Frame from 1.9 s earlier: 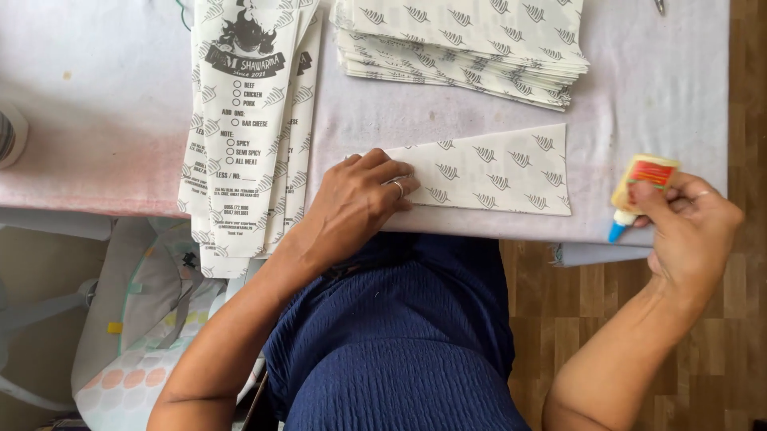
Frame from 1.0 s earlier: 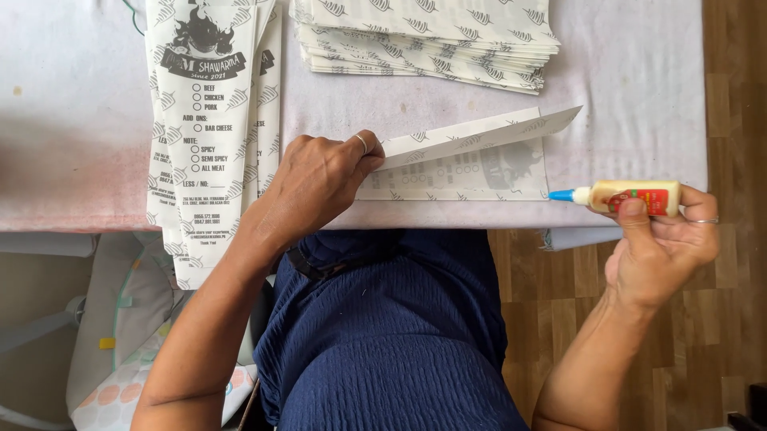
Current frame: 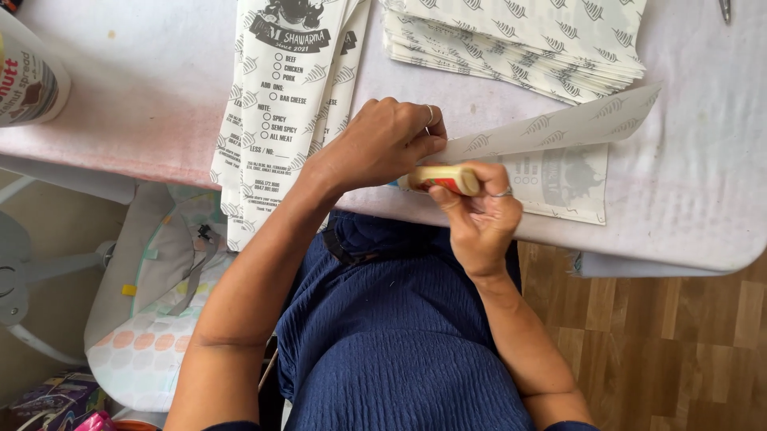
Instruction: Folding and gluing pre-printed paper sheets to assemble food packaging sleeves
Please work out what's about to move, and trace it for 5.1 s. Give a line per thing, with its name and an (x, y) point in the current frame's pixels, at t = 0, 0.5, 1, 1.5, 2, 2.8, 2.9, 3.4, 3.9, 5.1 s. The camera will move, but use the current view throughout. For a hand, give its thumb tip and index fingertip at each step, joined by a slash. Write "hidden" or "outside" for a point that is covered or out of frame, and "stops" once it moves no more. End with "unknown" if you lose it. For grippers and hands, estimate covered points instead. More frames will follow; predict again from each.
glue bottle with blue nozzle: (439, 180) (682, 199) (685, 206) (685, 206) (685, 206) (685, 206) (685, 206) (685, 206) (685, 206) (702, 215)
printed paper sleeve: (503, 158) (504, 167) (507, 165) (509, 165) (511, 166) (519, 165) (513, 166) (506, 194) (525, 1) (540, 10)
printed paper sleeve: (278, 96) (278, 96) (278, 96) (278, 96) (278, 96) (278, 96) (278, 96) (278, 96) (278, 65) (501, 169)
left hand: (440, 142)/(429, 143) (425, 188)/(438, 184) (429, 194)/(437, 188) (435, 202)/(457, 194) (477, 171)/(489, 142) (470, 193)/(479, 144) (468, 192)/(479, 143) (468, 219)/(487, 188) (247, 99)/(208, 63) (449, 151)/(441, 152)
right hand: (440, 185)/(463, 177) (680, 195)/(717, 178) (566, 207)/(564, 207) (544, 219)/(548, 207) (526, 202)/(563, 126) (481, 238)/(516, 136) (544, 211)/(593, 123) (593, 209)/(652, 158) (563, 77)/(551, 28) (689, 210)/(724, 201)

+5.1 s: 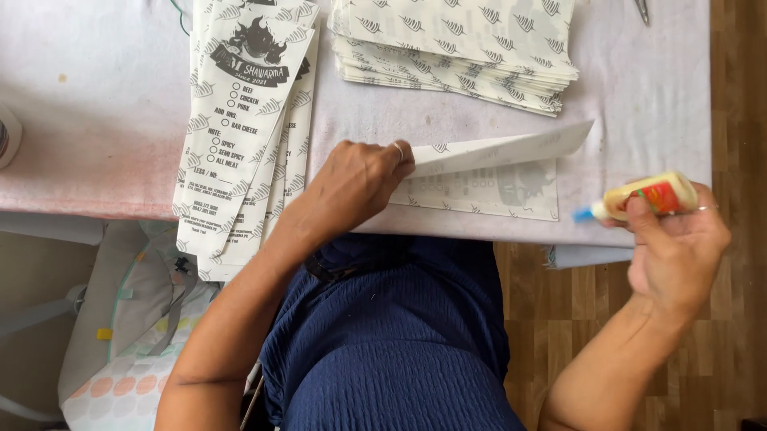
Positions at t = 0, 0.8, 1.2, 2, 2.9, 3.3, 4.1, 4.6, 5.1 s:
glue bottle with blue nozzle: (644, 200) (637, 225) (522, 207) (467, 221) (621, 180) (621, 180) (632, 184) (655, 229) (566, 217)
printed paper sleeve: (461, 175) (470, 170) (464, 158) (457, 174) (366, 120) (466, 29) (464, 40) stops
printed paper sleeve: (240, 114) (240, 114) (240, 114) (240, 114) (240, 114) (250, 123) (469, 182) (480, 178) (480, 174)
left hand: (408, 163)/(401, 164) (406, 152)/(394, 151) (403, 139)/(395, 146) (407, 204)/(426, 171) (305, 179)/(300, 172) (213, 173)/(202, 152) (334, 145)/(261, 96) (417, 192)/(420, 179) (415, 156)/(408, 158)
right hand: (632, 197)/(662, 186) (627, 220)/(653, 229) (506, 210)/(537, 202) (480, 216)/(479, 201) (607, 151)/(646, 112) (505, 78)/(491, 61) (634, 204)/(671, 170) (650, 233)/(681, 230) (557, 216)/(586, 214)

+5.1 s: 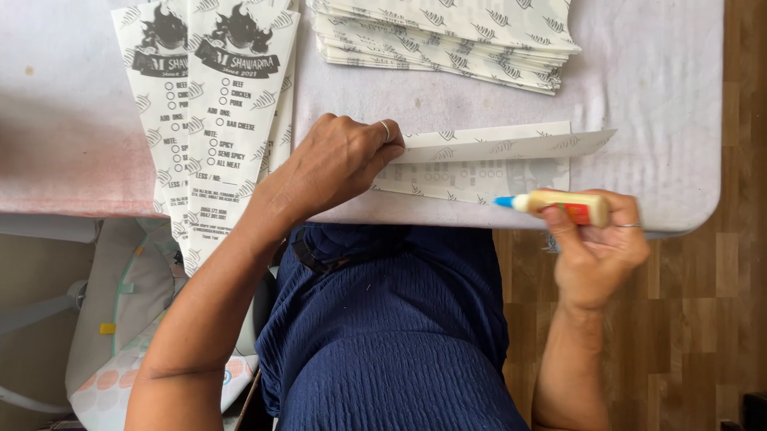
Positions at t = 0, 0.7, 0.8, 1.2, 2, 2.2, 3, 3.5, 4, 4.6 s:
glue bottle with blue nozzle: (560, 206) (568, 212) (519, 204) (388, 183) (644, 193) stops
printed paper sleeve: (467, 163) (464, 161) (462, 159) (461, 164) (459, 173) (458, 174) (464, 167) (455, 170) (459, 176) (476, 71)
printed paper sleeve: (231, 110) (231, 110) (231, 110) (231, 110) (231, 110) (231, 110) (231, 110) (231, 110) (231, 110) (294, 91)
left hand: (398, 146)/(391, 148) (392, 137)/(387, 143) (393, 135)/(388, 138) (395, 133)/(385, 136) (400, 215)/(417, 175) (400, 216)/(415, 174) (403, 213)/(417, 177) (515, 194)/(516, 151) (460, 247)/(411, 142) (240, 135)/(206, 91)
right hand: (551, 204)/(581, 202) (561, 209)/(591, 214) (517, 204)/(545, 202) (387, 186)/(411, 174) (480, 217)/(481, 186) (454, 228)/(467, 186) (448, 182)/(453, 148) (512, 188)/(541, 127) (516, 163)/(586, 103) (518, 96)/(493, 85)

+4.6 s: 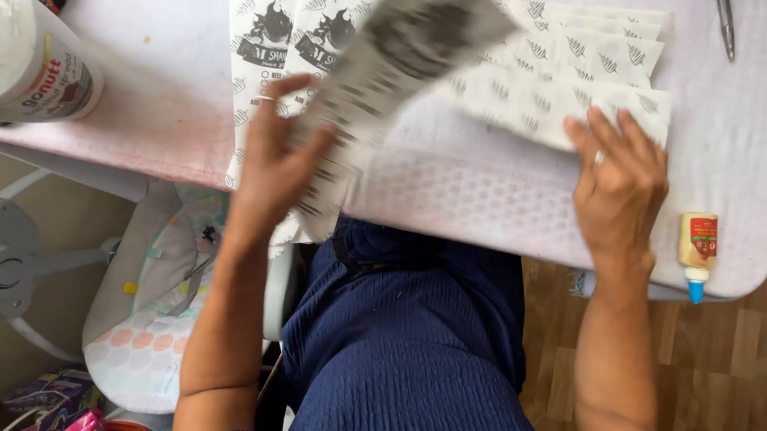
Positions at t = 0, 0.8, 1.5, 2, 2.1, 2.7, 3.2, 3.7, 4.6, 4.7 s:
glue bottle with blue nozzle: (698, 248) (710, 251) (721, 264) (632, 243) (667, 255) (598, 236) (462, 179) (690, 236) (700, 239) (700, 239)
printed paper sleeve: (551, 105) (545, 62) stops
printed paper sleeve: (372, 96) (510, 185) (514, 182) (520, 181) (520, 182) (520, 176) (522, 176) (516, 184) stops
left hand: (337, 129)/(315, 85) (306, 125)/(278, 126) (465, 192)/(466, 178) (468, 154)/(460, 150) (469, 153)/(460, 153) (465, 145)/(457, 147) (462, 146)/(454, 146) (458, 185)/(453, 184) (456, 188)/(461, 189) (459, 191)/(462, 188)
right hand: (593, 135)/(569, 122) (701, 237)/(729, 244) (733, 269)/(762, 273) (629, 239)/(662, 240) (667, 251)/(702, 258) (602, 235)/(629, 236) (457, 180)/(480, 177) (694, 234)/(729, 215) (595, 230)/(589, 234) (595, 231)/(587, 234)

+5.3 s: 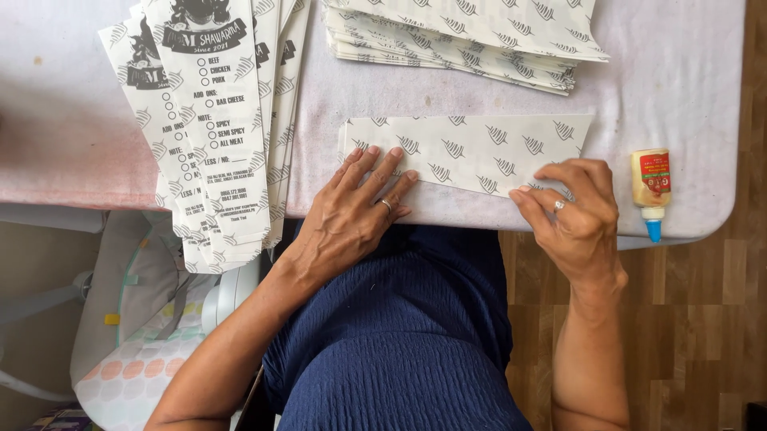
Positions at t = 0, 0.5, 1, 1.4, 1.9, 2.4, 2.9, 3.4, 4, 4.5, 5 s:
glue bottle with blue nozzle: (651, 187) (651, 187) (651, 187) (651, 187) (651, 187) (651, 187) (651, 187) (651, 187) (655, 186) (648, 201) (571, 198)
printed paper sleeve: (467, 152) (466, 153) (464, 153) (452, 154) (460, 153) (463, 154) (431, 202) (473, 114) (462, 19) stops
printed paper sleeve: (213, 91) (213, 91) (213, 91) (213, 91) (213, 91) (213, 91) (213, 91) (218, 106) (463, 152) (466, 150) (471, 150)
left hand: (407, 206)/(412, 172) (394, 186)/(387, 168) (487, 156)/(481, 151) (350, 159)/(327, 120) (419, 169)/(417, 121) (417, 172)/(417, 121) (402, 224)/(439, 189) (200, 133)/(179, 112) (390, 175)/(401, 146) (392, 162)/(390, 156) (395, 131)/(389, 132)
right hand: (516, 184)/(525, 191) (526, 198)/(566, 118) (521, 197)/(566, 120) (525, 201)/(566, 118) (511, 194)/(562, 111) (474, 274)/(527, 188) (619, 110)/(620, 90) (492, 140)/(479, 125) (640, 180)/(656, 178) (649, 209)/(677, 198) (567, 196)/(594, 195)

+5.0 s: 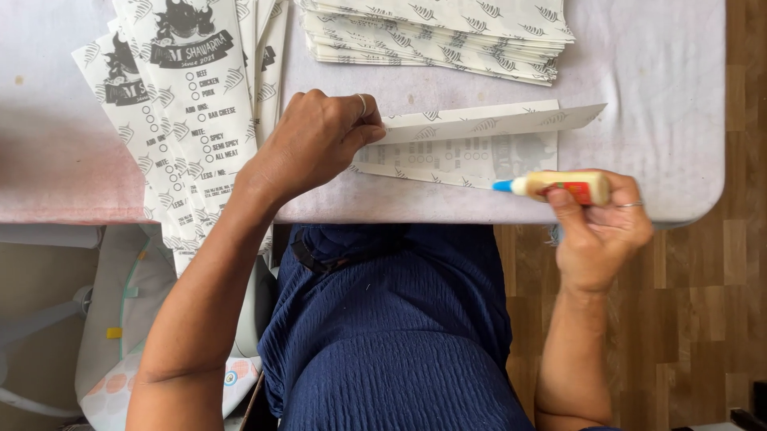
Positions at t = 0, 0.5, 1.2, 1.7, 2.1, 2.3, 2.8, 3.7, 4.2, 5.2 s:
glue bottle with blue nozzle: (561, 187) (621, 200) (381, 164) (616, 166) (610, 171) stops
printed paper sleeve: (458, 144) (458, 144) (453, 138) (444, 147) (445, 144) (447, 146) (443, 148) (448, 146) (438, 149) (442, 148)
left hand: (380, 129)/(374, 130) (376, 129)/(368, 128) (371, 119)/(362, 122) (379, 163)/(372, 169) (381, 175)/(380, 168) (382, 173)/(381, 174) (374, 185)/(392, 165) (430, 170)/(441, 134) (340, 160)/(324, 122) (397, 169)/(399, 117)
right hand: (556, 185)/(583, 182) (619, 198)/(647, 208) (376, 169)/(395, 154) (630, 150)/(648, 135) (523, 187)/(520, 188) (522, 186)/(518, 190) (504, 204)/(500, 181) (488, 183)/(529, 106) (490, 185)/(526, 110) (456, 255)/(514, 174)

